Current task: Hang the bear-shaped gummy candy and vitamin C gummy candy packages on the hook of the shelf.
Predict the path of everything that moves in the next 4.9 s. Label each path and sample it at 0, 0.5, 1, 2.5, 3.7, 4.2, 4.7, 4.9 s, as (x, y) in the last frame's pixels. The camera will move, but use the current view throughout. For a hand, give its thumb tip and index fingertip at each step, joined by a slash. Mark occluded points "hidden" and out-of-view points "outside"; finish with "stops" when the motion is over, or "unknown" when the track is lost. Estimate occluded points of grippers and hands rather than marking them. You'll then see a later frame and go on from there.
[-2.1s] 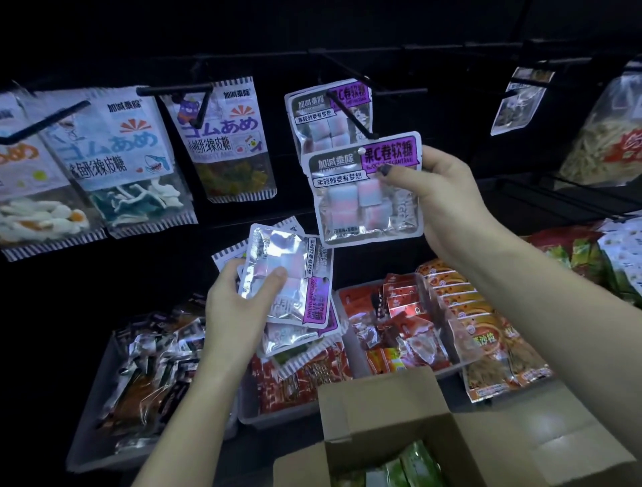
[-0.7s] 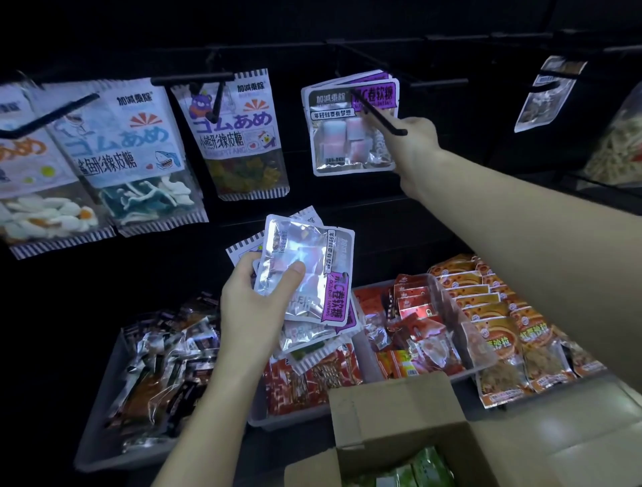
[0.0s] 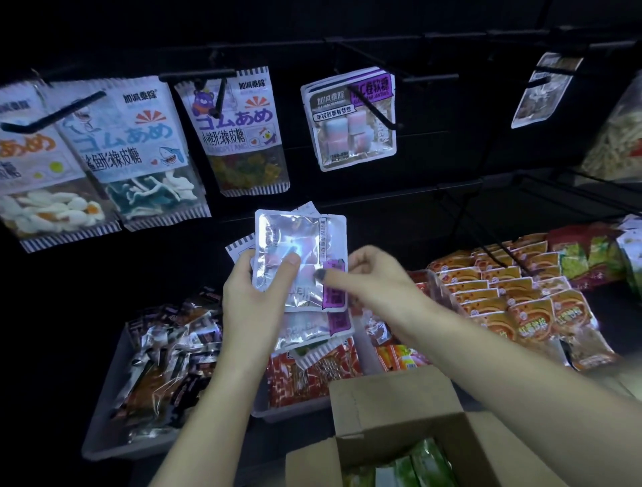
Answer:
silver and purple vitamin C gummy packet: (300, 261) (316, 247) (387, 191) (349, 117) (349, 117) (349, 117) hidden hidden
silver and purple vitamin C gummy packet: (306, 324) (302, 319) (301, 295) (295, 284) (394, 187) (383, 179) (353, 139) (351, 136)
lavender bear gummy bag: (291, 296) (299, 317) (292, 256) (282, 242) (263, 328) (255, 304) (259, 288) (266, 278)
left hand: (293, 250)/(282, 240) (286, 254)/(287, 268) (274, 248)/(277, 262) (266, 241)/(270, 257) (251, 291)/(234, 308) (245, 267)/(222, 284) (248, 249)/(224, 265) (253, 238)/(228, 254)
right hand: (314, 276)/(340, 276) (353, 264)/(346, 262) (411, 163)/(401, 154) (372, 158)/(395, 169) (421, 155)/(410, 155) (412, 149)/(402, 156) (375, 108)/(392, 132) (374, 100)/(393, 129)

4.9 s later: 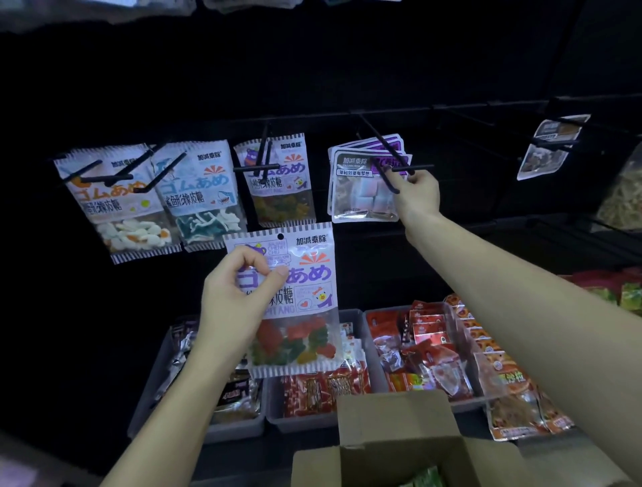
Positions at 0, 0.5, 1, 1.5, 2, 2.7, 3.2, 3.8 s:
lavender bear gummy bag: (289, 299) (283, 280) (280, 265) (279, 249) (286, 217) (280, 192) (279, 186) (268, 181)
left hand: (282, 268)/(264, 279) (273, 247)/(254, 261) (262, 231)/(237, 245) (264, 214)/(242, 222) (264, 205)/(260, 203) (257, 192)/(262, 168) (278, 219)/(261, 184) (350, 181)/(339, 130)
right hand: (385, 162)/(400, 185) (382, 193)/(399, 199) (289, 205)/(304, 227) (290, 193)/(304, 215) (295, 180)/(304, 203) (299, 161)/(301, 171) (324, 204)/(321, 183) (419, 207)/(412, 197)

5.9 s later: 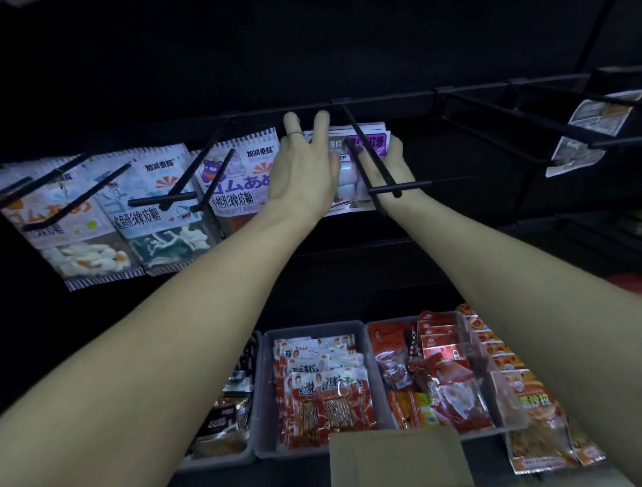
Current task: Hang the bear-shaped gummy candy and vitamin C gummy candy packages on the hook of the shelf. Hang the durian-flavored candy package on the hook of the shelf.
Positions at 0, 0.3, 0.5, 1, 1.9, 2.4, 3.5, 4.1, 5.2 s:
green durian candy bag: hidden hidden hidden outside outside outside (547, 355) (552, 277) (505, 258)
left hand: (329, 150)/(319, 120) (325, 167)/(317, 128) (335, 224)/(327, 176) outside/(383, 466) outside/(367, 475) outside/(367, 474) (523, 289)/(520, 273) (542, 210)/(528, 205) (508, 204)/(499, 200)

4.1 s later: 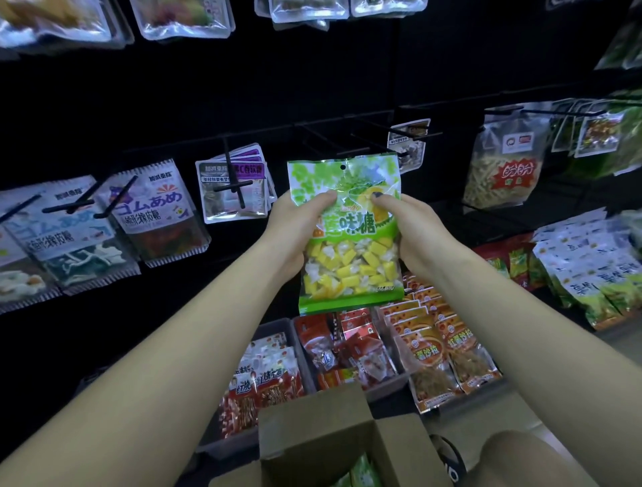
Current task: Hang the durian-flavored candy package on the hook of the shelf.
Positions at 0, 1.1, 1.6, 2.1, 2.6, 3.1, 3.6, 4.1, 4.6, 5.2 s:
green durian candy bag: (347, 233) (340, 231) (323, 199) (311, 185) (312, 203) stops
green durian candy bag: hidden hidden hidden hidden hidden outside outside outside (331, 391) (322, 273)
left hand: (336, 194)/(333, 193) (329, 195)/(325, 193) (298, 185)/(294, 192) (285, 179)/(272, 182) (309, 286)/(288, 279) (297, 484)/(308, 450) outside/(296, 467) (302, 482)/(308, 441) (314, 358)/(316, 347) (301, 236)/(302, 226)
right hand: (370, 199)/(363, 203) (360, 200)/(355, 205) (341, 178)/(339, 184) (321, 161)/(330, 173) (324, 277)/(336, 262) outside/(320, 481) outside outside (335, 352)/(337, 350) (357, 227)/(353, 239)

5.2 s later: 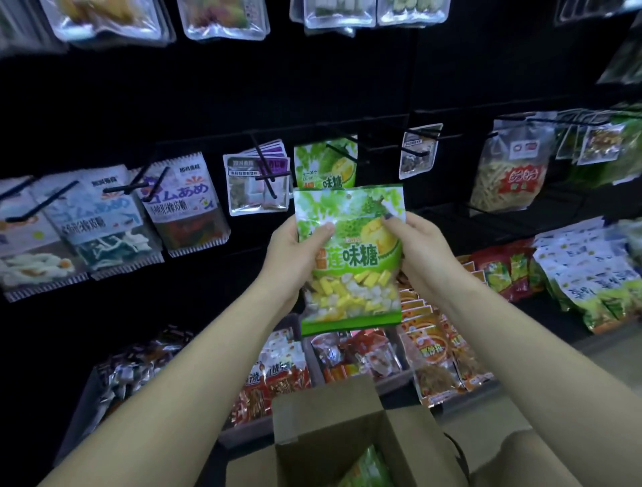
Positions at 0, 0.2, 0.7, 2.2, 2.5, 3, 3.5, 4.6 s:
green durian candy bag: (350, 259) (363, 231) (374, 219) (332, 177) (329, 173) (326, 151) stops
green durian candy bag: (366, 471) (366, 471) (366, 471) (366, 471) (366, 471) (366, 471) (343, 484) (347, 478)
left hand: (330, 225)/(331, 216) (344, 196)/(342, 189) (354, 182)/(345, 187) (310, 168)/(299, 177) (303, 173)/(293, 173) (318, 334)/(312, 317) (300, 468)/(310, 414) (299, 475)/(310, 415)
right hand: (381, 218)/(375, 232) (393, 189)/(392, 195) (401, 183)/(398, 190) (354, 161)/(354, 169) (352, 162)/(352, 171) (339, 344)/(340, 339) outside/(366, 459) (339, 460)/(348, 481)

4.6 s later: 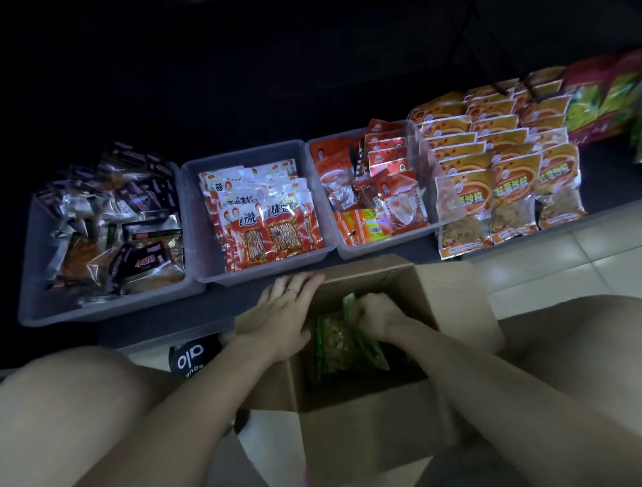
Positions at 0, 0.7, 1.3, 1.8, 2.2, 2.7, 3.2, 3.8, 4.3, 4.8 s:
green durian candy bag: (363, 331) (530, 208) hidden outside outside outside outside stops
left hand: (309, 327)/(323, 270) (393, 94)/(402, 107) unknown
right hand: (351, 309)/(358, 325) (493, 105)/(486, 72) outside outside outside outside outside (360, 348)/(358, 329) (384, 326)/(375, 300) (366, 313)/(362, 288)

